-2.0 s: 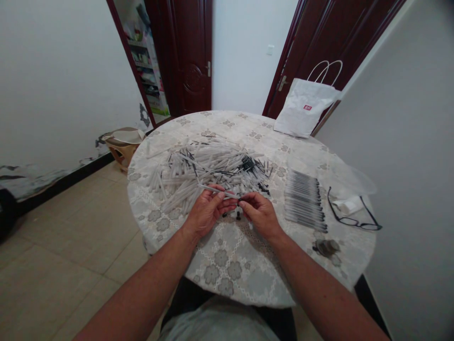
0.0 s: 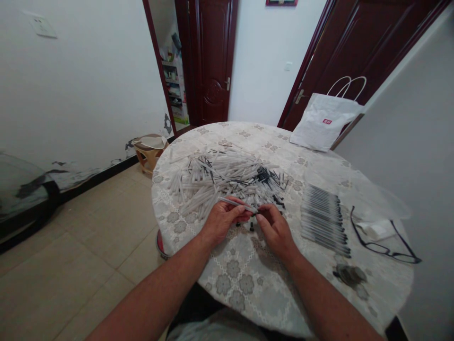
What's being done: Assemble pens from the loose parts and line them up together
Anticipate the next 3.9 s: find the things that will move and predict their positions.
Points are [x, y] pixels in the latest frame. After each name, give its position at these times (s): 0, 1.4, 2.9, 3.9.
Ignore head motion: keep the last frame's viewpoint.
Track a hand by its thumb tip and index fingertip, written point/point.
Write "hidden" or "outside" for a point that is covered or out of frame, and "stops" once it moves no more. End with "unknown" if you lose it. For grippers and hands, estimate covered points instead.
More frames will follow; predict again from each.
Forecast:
translucent pen barrel: [238, 205] [264, 196] [262, 196] [249, 204]
translucent pen cap: hidden hidden [240, 198] [231, 193]
left hand: [246, 207]/[244, 205] [231, 219]/[233, 218] [244, 199]/[246, 196] [230, 191]/[227, 190]
right hand: [260, 215]/[258, 214] [272, 210]/[270, 207] [272, 209]/[271, 206] [263, 215]/[261, 215]

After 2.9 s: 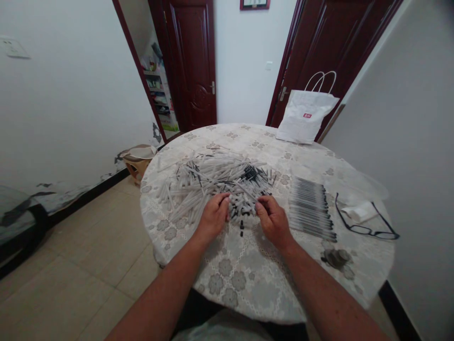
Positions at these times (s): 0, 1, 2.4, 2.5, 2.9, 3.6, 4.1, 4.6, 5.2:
translucent pen barrel: [248, 194] [236, 203] [246, 205] [247, 208] [310, 204] hidden hidden hidden hidden
translucent pen cap: [227, 199] [216, 195] [237, 201] [239, 206] hidden hidden hidden hidden hidden
black ink refill: hidden hidden hidden hidden hidden hidden [229, 182] [232, 187] [244, 194]
left hand: [230, 199]/[232, 196] [216, 193]/[213, 193] [235, 200]/[232, 197] [239, 206]/[237, 204] [235, 206]/[234, 206] [231, 207]/[232, 207] [228, 205]/[230, 205] [217, 203]/[220, 202] [202, 222]/[201, 221]
right hand: [257, 206]/[257, 203] [250, 213]/[249, 213] [249, 212]/[246, 211] [256, 214]/[254, 212] [318, 207]/[314, 207] [283, 201]/[280, 199] [237, 189]/[237, 185] [240, 192]/[241, 191] [252, 203]/[252, 200]

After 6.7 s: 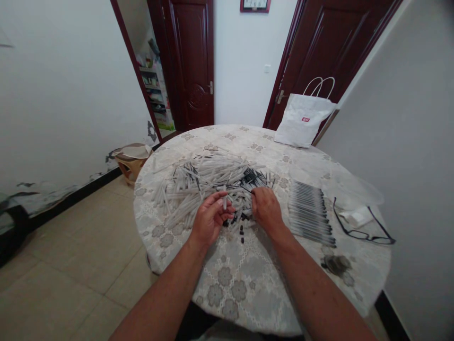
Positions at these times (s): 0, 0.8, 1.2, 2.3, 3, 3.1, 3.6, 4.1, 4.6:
black ink refill: [243, 189] [236, 202] [236, 200] hidden hidden hidden hidden hidden hidden
translucent pen barrel: [224, 199] [202, 193] [205, 194] [233, 209] [216, 198] [216, 199] [221, 201] stops
black pen tip: [242, 231] [242, 231] [242, 231] [242, 231] [240, 230] [239, 223] [240, 201] stops
left hand: [224, 202]/[224, 195] [197, 192]/[202, 192] [204, 192]/[207, 193] [235, 209]/[234, 209] [220, 198]/[218, 199] [220, 198]/[218, 199] [226, 201]/[224, 200] [227, 202]/[225, 201] [229, 203]/[228, 201]
right hand: [254, 196]/[252, 197] [247, 211]/[245, 209] [249, 209]/[245, 205] [244, 221]/[245, 214] [244, 232]/[240, 232] [245, 226]/[241, 226] [242, 204]/[242, 201] stops

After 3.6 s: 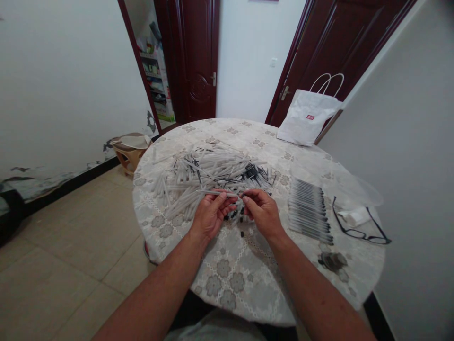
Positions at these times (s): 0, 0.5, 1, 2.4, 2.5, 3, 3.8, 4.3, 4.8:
translucent pen barrel: [222, 194] [222, 194] [223, 194] [220, 195] [221, 196] [222, 197] [248, 187] stops
left hand: [228, 195]/[225, 193] [229, 195]/[226, 194] [231, 196]/[229, 194] [232, 199]/[231, 196] [233, 199]/[232, 197] [233, 199]/[232, 197] [219, 216]/[223, 213] [229, 224]/[231, 220] [235, 225]/[234, 220]
right hand: [244, 198]/[243, 196] [241, 200]/[242, 197] [241, 201]/[241, 198] [244, 202]/[243, 203] [245, 201]/[244, 209] [244, 202]/[243, 211] [256, 195]/[255, 191] stops

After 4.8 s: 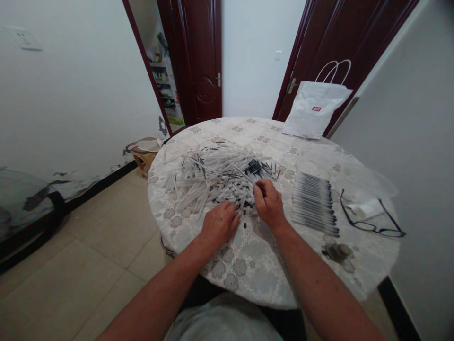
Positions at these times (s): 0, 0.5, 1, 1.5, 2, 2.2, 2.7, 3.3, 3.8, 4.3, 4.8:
translucent pen barrel: [248, 178] [249, 178] [255, 168] [254, 187] [244, 192] [241, 194] [241, 192] [250, 199] [310, 200] hidden hidden
translucent pen cap: hidden hidden hidden [221, 186] [229, 183] [227, 186] [230, 185] [242, 194] hidden hidden hidden
left hand: [237, 216]/[236, 213] [239, 221]/[241, 219] [233, 219]/[238, 217] [224, 189]/[224, 184] [227, 182]/[227, 179] [226, 182]/[226, 181] [227, 180]/[226, 179] [242, 193]/[242, 192] [235, 193]/[235, 192] [232, 191]/[232, 190] [225, 188]/[227, 189]
right hand: [256, 188]/[256, 185] [256, 188]/[256, 185] [264, 180]/[263, 179] [264, 200]/[261, 194] [257, 206]/[251, 200] [253, 208]/[247, 200] [251, 200]/[248, 201] [256, 206]/[254, 205] [318, 207]/[316, 207] [297, 195]/[292, 192] [294, 197]/[289, 195]

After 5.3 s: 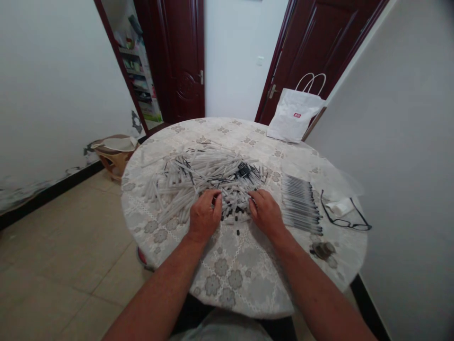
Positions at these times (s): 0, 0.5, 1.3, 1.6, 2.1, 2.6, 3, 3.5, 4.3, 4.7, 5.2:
translucent pen barrel: hidden [177, 202] [179, 212] [187, 216] [238, 185] [238, 188] [240, 196] [231, 191] [229, 177] [221, 178] [223, 178]
black ink refill: hidden hidden hidden hidden hidden hidden hidden hidden [251, 181] [264, 182] [254, 186]
left hand: [221, 198]/[223, 194] [171, 212]/[173, 204] [165, 229]/[167, 221] [174, 230]/[177, 220] [227, 196]/[230, 193] [229, 202]/[233, 196] [237, 199]/[240, 195] [235, 193]/[238, 192] [233, 177]/[232, 174] [220, 173]/[220, 177] [220, 175]/[219, 180]
right hand: [251, 201]/[248, 196] [249, 206]/[243, 202] [245, 210]/[240, 204] [246, 208]/[240, 200] [250, 203]/[246, 191] [249, 201]/[246, 195] [252, 199]/[248, 194] [242, 205]/[238, 199] [257, 195]/[254, 192] [279, 192]/[276, 190] [276, 195]/[275, 193]

